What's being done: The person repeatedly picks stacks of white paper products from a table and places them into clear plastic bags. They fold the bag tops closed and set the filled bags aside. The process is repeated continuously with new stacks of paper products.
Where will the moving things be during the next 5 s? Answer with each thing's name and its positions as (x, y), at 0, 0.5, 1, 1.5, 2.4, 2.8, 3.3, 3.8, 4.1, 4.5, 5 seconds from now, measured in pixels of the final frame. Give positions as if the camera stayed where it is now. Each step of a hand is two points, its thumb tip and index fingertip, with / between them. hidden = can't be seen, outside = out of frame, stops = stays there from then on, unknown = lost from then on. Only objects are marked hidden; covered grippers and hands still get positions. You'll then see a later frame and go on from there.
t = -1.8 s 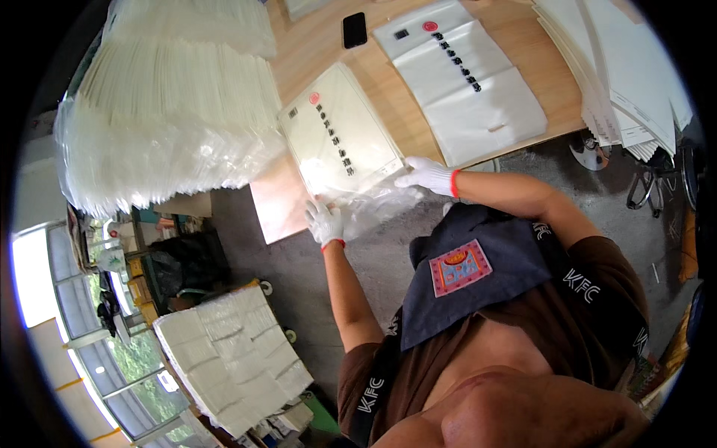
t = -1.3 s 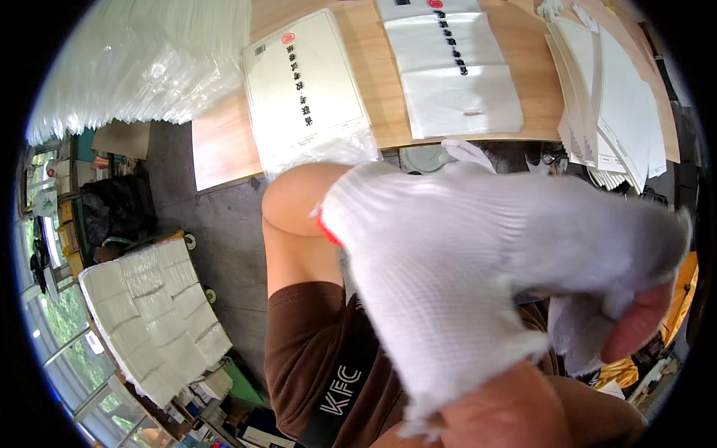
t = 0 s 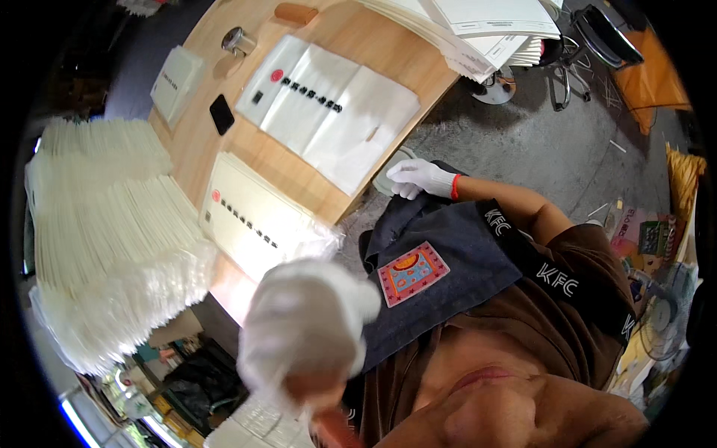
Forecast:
clear printed plastic bag: (327, 110) (322, 109) (339, 97) (345, 105) (326, 87) (340, 107) (289, 100) (329, 94) (318, 109) (351, 141) (348, 131)
stack of white paper envelopes: (493, 13) (493, 13) (493, 13) (493, 13) (472, 37) (451, 31) (381, 109) (355, 107) (339, 123) (355, 148) (339, 125)
left hand: (406, 387)/(407, 354) (369, 132)/(363, 134) (286, 90)/(285, 79) (412, 143)/(415, 126) (389, 73)/(400, 73) (433, 134)/(411, 90) (332, 113)/(319, 72) (410, 126)/(430, 100) (395, 159)/(395, 147) (353, 221)/(349, 229) (367, 240)/(363, 236)
right hand: (395, 175)/(390, 178) (404, 163)/(401, 171) (380, 112)/(382, 112) (360, 115)/(354, 115) (460, 117)/(453, 77) (434, 109)/(436, 83) (448, 130)/(452, 121) (378, 133)/(377, 124) (415, 152)/(404, 132) (446, 163)/(452, 155) (474, 168)/(477, 170)

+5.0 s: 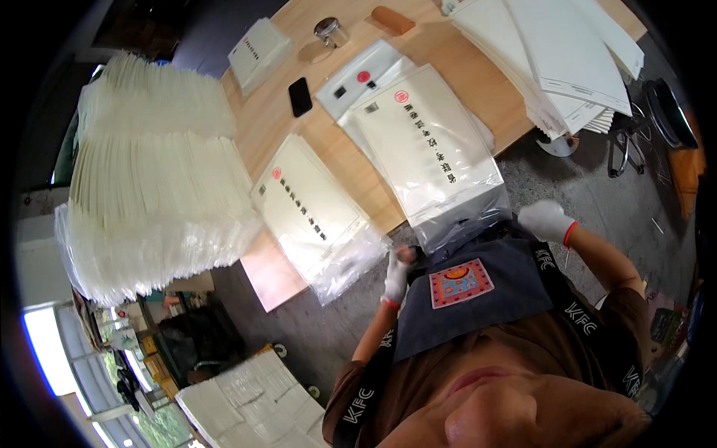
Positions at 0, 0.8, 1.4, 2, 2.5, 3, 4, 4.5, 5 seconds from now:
clear printed plastic bag: (431, 151) (308, 210) stops
stack of white paper envelopes: (426, 143) (306, 201) stops
clear printed plastic bag: (370, 81) (370, 81) (416, 119) (429, 120) (434, 124) (396, 118) (427, 120) (392, 129) (319, 144)
stack of white paper envelopes: (566, 56) (566, 56) (566, 56) (566, 56) (566, 56) (566, 56) (516, 119) (452, 141) (494, 152)
left hand: (411, 253)/(408, 249) (317, 272)/(302, 263) (443, 155)/(439, 154) (385, 96)/(380, 86) (438, 120)/(438, 107) (427, 137)/(430, 131) (472, 147)/(475, 129) (386, 117)/(383, 84) (309, 151)/(316, 132)
right hand: (528, 217)/(530, 219) (367, 230)/(369, 228) (462, 199)/(460, 205) (450, 130)/(453, 135) (429, 122)/(433, 124) (506, 115)/(506, 101) (552, 145)/(543, 122) (517, 174)/(519, 164) (518, 168)/(524, 162)

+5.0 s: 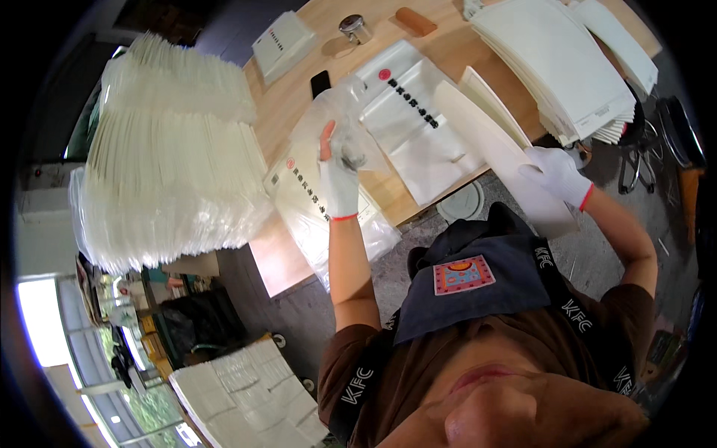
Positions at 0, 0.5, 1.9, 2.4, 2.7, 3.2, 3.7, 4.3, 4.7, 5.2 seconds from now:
clear printed plastic bag: (336, 129) (306, 144) (422, 132) (432, 146) (433, 161) (307, 202) (322, 196) stops
stack of white paper envelopes: (504, 151) (383, 150) (434, 167) (434, 147) (430, 154) (300, 192) (318, 191) stops
clear printed plastic bag: (420, 118) (420, 118) (420, 118) (420, 118) (420, 118) (420, 118) (420, 118) (436, 115) (452, 103) (460, 109)
left hand: (326, 137)/(333, 120) (349, 172)/(346, 149) (394, 196)/(390, 193) (415, 235)/(412, 232) (401, 239)/(415, 231) (308, 256)/(300, 250) (424, 173)/(417, 160) (419, 114)/(419, 119) (473, 123)/(476, 111) (478, 124)/(477, 121)
right hand: (526, 168)/(533, 163) (453, 154)/(447, 148) (492, 167)/(496, 163) (518, 201)/(525, 201) (510, 182)/(507, 181) (359, 207)/(366, 208) (456, 211)/(457, 211) (446, 128)/(448, 126) (443, 123)/(447, 127) (561, 137)/(561, 121)

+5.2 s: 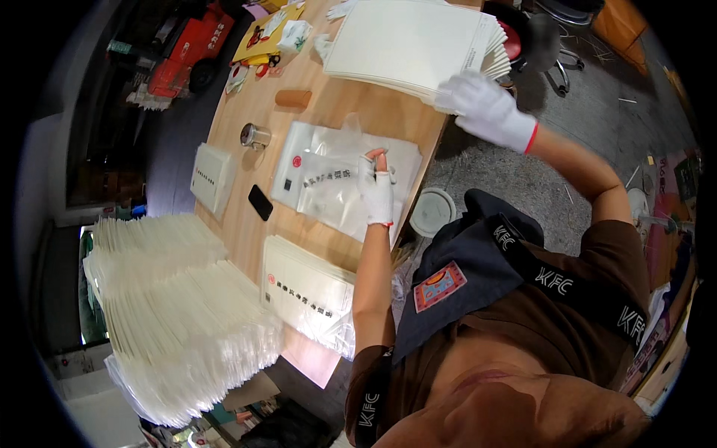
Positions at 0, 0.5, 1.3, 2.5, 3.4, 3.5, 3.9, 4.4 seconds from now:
clear printed plastic bag: (336, 177) (352, 171) (314, 190) (359, 194) (364, 203) (342, 231) (308, 291) (310, 289)
stack of white paper envelopes: (406, 45) (425, 90) (380, 159) (386, 201) (364, 195) (339, 222) (303, 284) (307, 285)
clear printed plastic bag: hidden hidden hidden (294, 165) (294, 165) (294, 165) (294, 165) (342, 179)
left hand: (385, 156)/(384, 153) (405, 123)/(410, 118) (289, 192)/(285, 169) (397, 254)/(391, 252) (386, 257)/(374, 257) (367, 288)/(352, 288) (346, 332)/(332, 335) (391, 195)/(384, 191)
right hand: (457, 113)/(445, 101) (463, 170)/(444, 138) (459, 166)/(460, 154) (445, 173)/(445, 164) (435, 191)/(429, 190) (415, 215)/(407, 214) (357, 288)/(361, 285) (419, 239)/(422, 239)

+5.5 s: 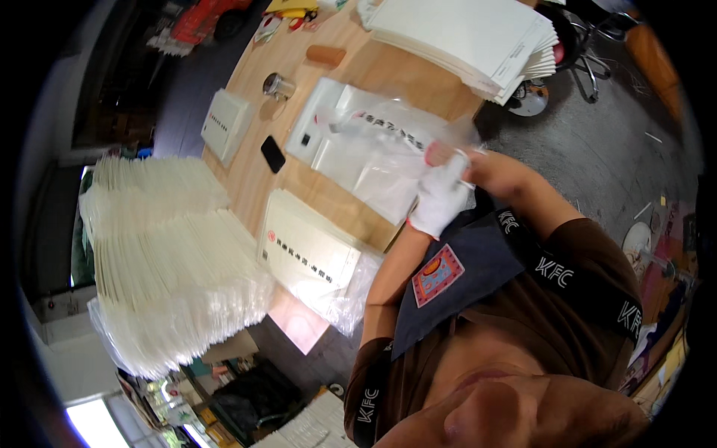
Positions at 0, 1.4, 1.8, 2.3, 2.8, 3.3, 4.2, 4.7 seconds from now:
clear printed plastic bag: (398, 137) (382, 147) (353, 171) (349, 151) (387, 178) (395, 170) (310, 252) (305, 253)
stack of white paper envelopes: (465, 36) (456, 95) (435, 158) (402, 163) (400, 187) (390, 164) (305, 245) (302, 249)
clear printed plastic bag: hidden hidden hidden hidden (323, 120) (323, 120) (323, 120) (365, 139)
left hand: (464, 173)/(469, 159) (404, 137)/(388, 110) (432, 186)/(417, 160) (415, 164)/(416, 148) (407, 259)/(402, 259) (417, 259)/(414, 254) (322, 288)/(301, 286) (406, 166)/(405, 165)
right hand: (400, 154)/(398, 150) (488, 135)/(489, 124) (467, 160)/(468, 151) (435, 187)/(422, 169) (482, 187)/(486, 179) (511, 194)/(517, 191) (405, 255)/(411, 254) (434, 185)/(437, 191)

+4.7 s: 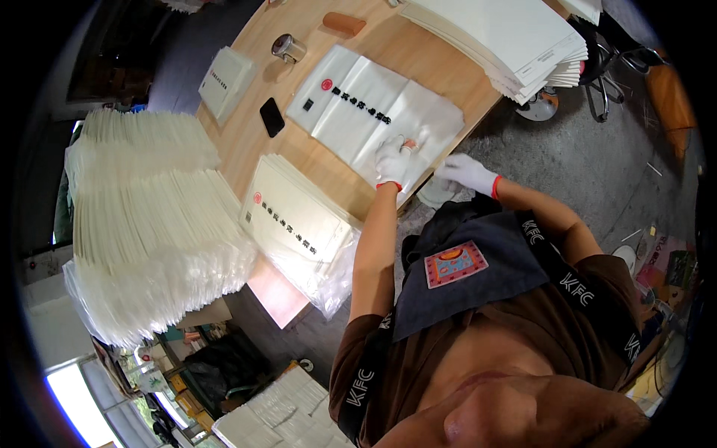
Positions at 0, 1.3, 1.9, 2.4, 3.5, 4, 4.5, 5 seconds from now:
clear printed plastic bag: (372, 114) (393, 95) (377, 116) (376, 116) (384, 137) (401, 152) (326, 200) (304, 224)
stack of white paper envelopes: (504, 31) (501, 16) (472, 100) (437, 128) (400, 159) (396, 142) (314, 193) (295, 218)
left hand: (412, 147)/(410, 146) (465, 93)/(463, 87) (450, 135)/(447, 124) (365, 115)/(361, 84) (386, 212)/(383, 217) (418, 257)/(410, 250) (339, 269)/(318, 265) (311, 260)/(290, 252)
right hand: (438, 171)/(440, 178) (532, 85)/(526, 72) (519, 128)/(508, 98) (501, 152)/(506, 139) (463, 150)/(469, 144) (507, 193)/(515, 191) (396, 191)/(392, 194) (400, 236)/(407, 236)

